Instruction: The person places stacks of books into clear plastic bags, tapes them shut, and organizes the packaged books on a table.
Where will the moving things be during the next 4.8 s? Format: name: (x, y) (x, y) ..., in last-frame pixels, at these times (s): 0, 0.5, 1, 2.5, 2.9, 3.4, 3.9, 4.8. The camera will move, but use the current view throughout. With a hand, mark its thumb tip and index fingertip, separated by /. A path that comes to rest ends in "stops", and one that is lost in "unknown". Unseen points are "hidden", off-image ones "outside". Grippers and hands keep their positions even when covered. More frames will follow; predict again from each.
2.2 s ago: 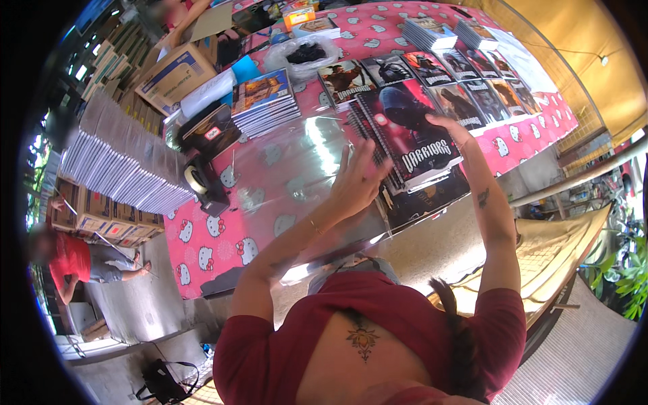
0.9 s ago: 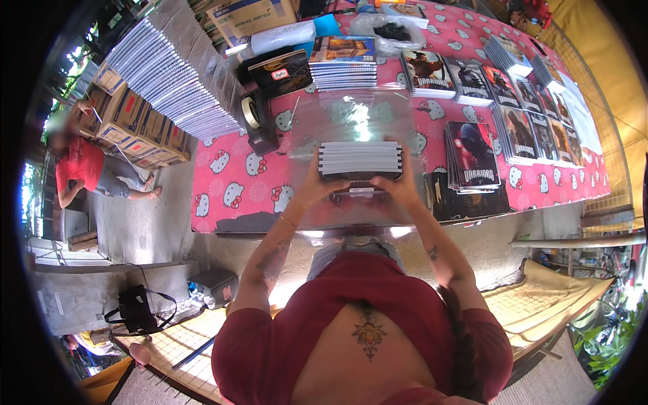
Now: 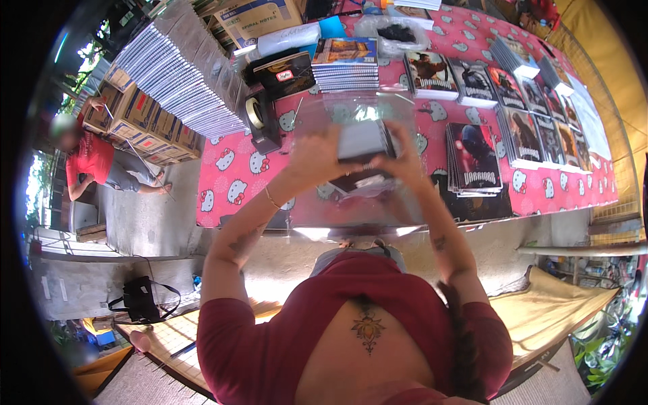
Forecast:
clear plastic wrapping sheet: (356, 162) (356, 162) (353, 164) (352, 154) (353, 152) (353, 142) (360, 142) (353, 147)
left hand: (355, 164)/(332, 135) (338, 147)/(325, 160) (354, 189)/(354, 189) (291, 191)/(291, 191) (290, 152)/(293, 157) (290, 134)/(290, 132) (352, 107)/(353, 104) (359, 146)/(364, 137)
right hand: (376, 155)/(395, 122) (381, 153)/(386, 158) (393, 190)/(390, 190) (392, 200)/(393, 189) (409, 146)/(406, 149) (337, 195)/(340, 167) stops

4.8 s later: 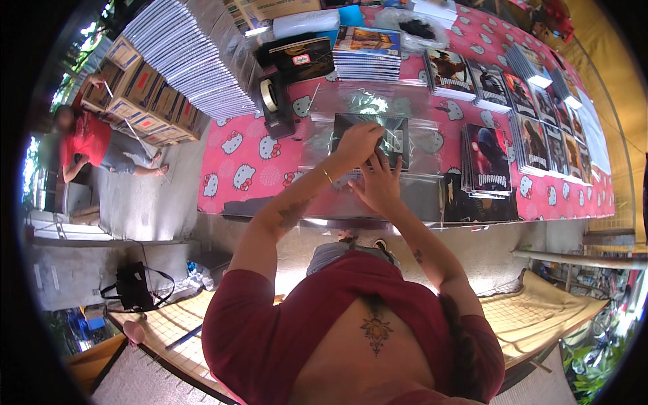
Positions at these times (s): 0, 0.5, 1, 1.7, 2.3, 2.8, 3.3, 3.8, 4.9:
left hand: (378, 139)/(383, 131) (373, 143)/(377, 137) (336, 115)/(328, 118) (336, 118)/(331, 122) (381, 142)/(387, 131) (378, 152)/(382, 144) (375, 159)/(375, 144) (267, 116)/(268, 115) (379, 144)/(367, 147)
right hand: (353, 183)/(358, 159) (367, 169)/(369, 153) (386, 150)/(386, 145) (390, 153)/(388, 145) (368, 178)/(375, 160) (363, 180)/(369, 157) (384, 177)/(389, 150) stops

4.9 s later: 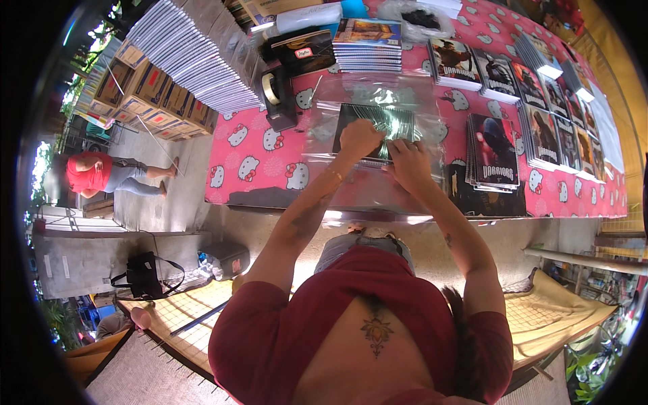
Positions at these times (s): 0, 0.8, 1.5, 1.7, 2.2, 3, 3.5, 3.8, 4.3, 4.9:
stack of Warriors spiral notebooks: (375, 133) (372, 123) (363, 135) (357, 133) (354, 130) (368, 135) stops
clear plastic wrapping sheet: (375, 133) (372, 121) (359, 130) (349, 129) (336, 126) (369, 121) (369, 117) (369, 115) (369, 124) (371, 123)
left hand: (380, 134)/(369, 137) (341, 133)/(341, 115) (276, 115)/(279, 113) (269, 126)/(268, 126) (327, 87)/(332, 76) (369, 97)/(376, 92) (341, 73)/(327, 51) (352, 107)/(361, 89) (353, 109)/(357, 94) (362, 110)/(357, 97)
right hand: (386, 169)/(391, 143) (411, 76)/(407, 95) (346, 130)/(347, 109) (336, 116)/(340, 90) (343, 119)/(341, 90) (386, 152)/(373, 123) (380, 89)/(379, 75) (384, 86)/(376, 65) (379, 130)/(371, 89) (380, 115)/(379, 94)

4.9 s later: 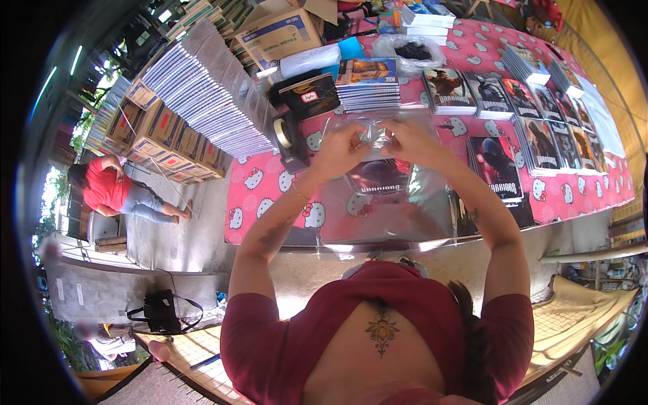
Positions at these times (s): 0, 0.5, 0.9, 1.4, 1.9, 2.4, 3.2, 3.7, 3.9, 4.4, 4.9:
stack of Warriors spiral notebooks: (379, 166) (379, 166) (378, 165) (380, 166) (376, 165) (383, 167) (384, 171) (370, 171) (369, 175) (366, 170) (380, 167)
clear plastic wrapping sheet: (379, 159) (378, 158) (377, 158) (378, 159) (376, 160) (382, 164) (381, 169) (366, 169) (365, 173) (361, 169) (380, 162)
left hand: (370, 148)/(364, 136) (374, 128)/(372, 132) (295, 143)/(291, 144) (281, 168)/(281, 169) (372, 144)/(372, 146) (385, 165)/(379, 138) (357, 150)/(349, 134) (292, 155)/(294, 156) (286, 168)/(284, 168) (340, 145)/(344, 137) (381, 149)/(385, 135)
right hand: (386, 151)/(383, 132) (386, 142)/(382, 128) (391, 137)/(389, 129) (391, 139)/(389, 130) (387, 140)/(387, 127) (363, 219)/(352, 211) (404, 136)/(411, 124) (358, 160)/(359, 146) (347, 165)/(347, 148) (365, 161)/(368, 130) (397, 187)/(380, 161)

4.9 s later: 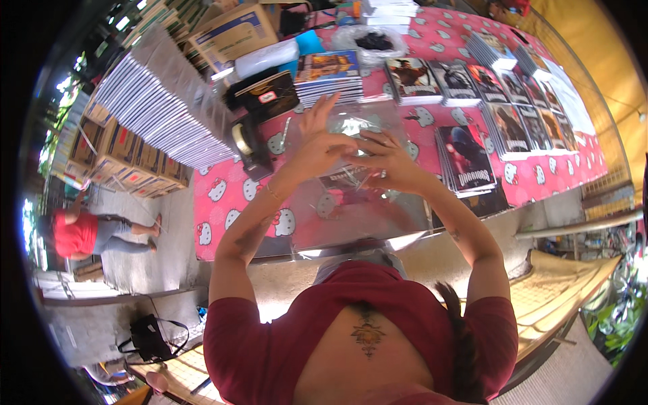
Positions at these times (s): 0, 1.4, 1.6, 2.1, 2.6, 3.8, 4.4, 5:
stack of Warriors spiral notebooks: (349, 167) (354, 172) (353, 170) (349, 163) (348, 168) (261, 65) (113, 49) (117, 56)
clear plastic wrapping sheet: (349, 162) (352, 166) (350, 163) (347, 158) (346, 163) (259, 61) (113, 49) (117, 56)
left hand: (350, 148)/(354, 133) (338, 152)/(332, 139) (338, 144)/(333, 141) (252, 159)/(247, 160) (248, 177)/(247, 179) (260, 104)/(226, 83) (106, 52)/(95, 91) (95, 58)/(83, 106)
right hand: (368, 186)/(349, 161) (358, 146)/(359, 133) (356, 144)/(351, 132) (354, 144)/(349, 132) (354, 144)/(342, 136) (394, 115)/(390, 83) (489, 157)/(491, 160) (478, 155)/(476, 161)

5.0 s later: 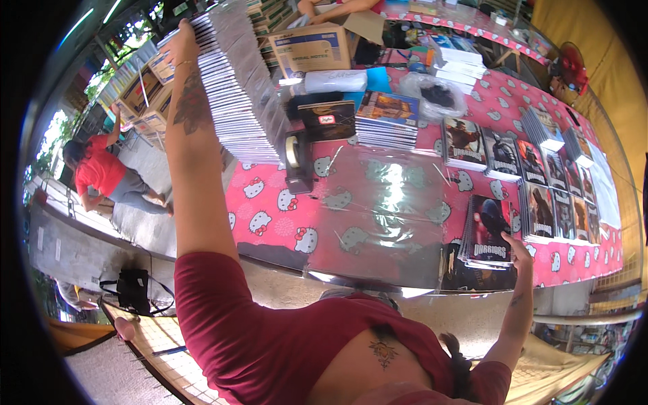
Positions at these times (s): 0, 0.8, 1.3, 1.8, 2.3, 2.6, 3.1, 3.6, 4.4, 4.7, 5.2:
stack of Warriors spiral notebooks: (488, 232) (509, 278) (515, 280) (510, 278) (509, 278) (495, 256) (386, 214) stops
left hand: (186, 20)/(161, 56) (474, 282)/(498, 271) (483, 272)/(493, 237) (489, 269)/(499, 234) (492, 279)/(521, 246) (478, 254)/(470, 224) (371, 208)/(361, 210) (340, 250)/(339, 242) (351, 207)/(350, 212) (352, 202)/(353, 210) (324, 243)/(326, 239)
right hand: (505, 234)/(502, 239) (523, 274)/(507, 267) (503, 279)/(532, 266) (499, 279)/(525, 265) (498, 279)/(519, 265) (505, 271)/(520, 252) (415, 219)/(408, 226) (400, 275)/(403, 270) (432, 230)/(428, 232) (429, 230)/(423, 230) (404, 282)/(404, 271)

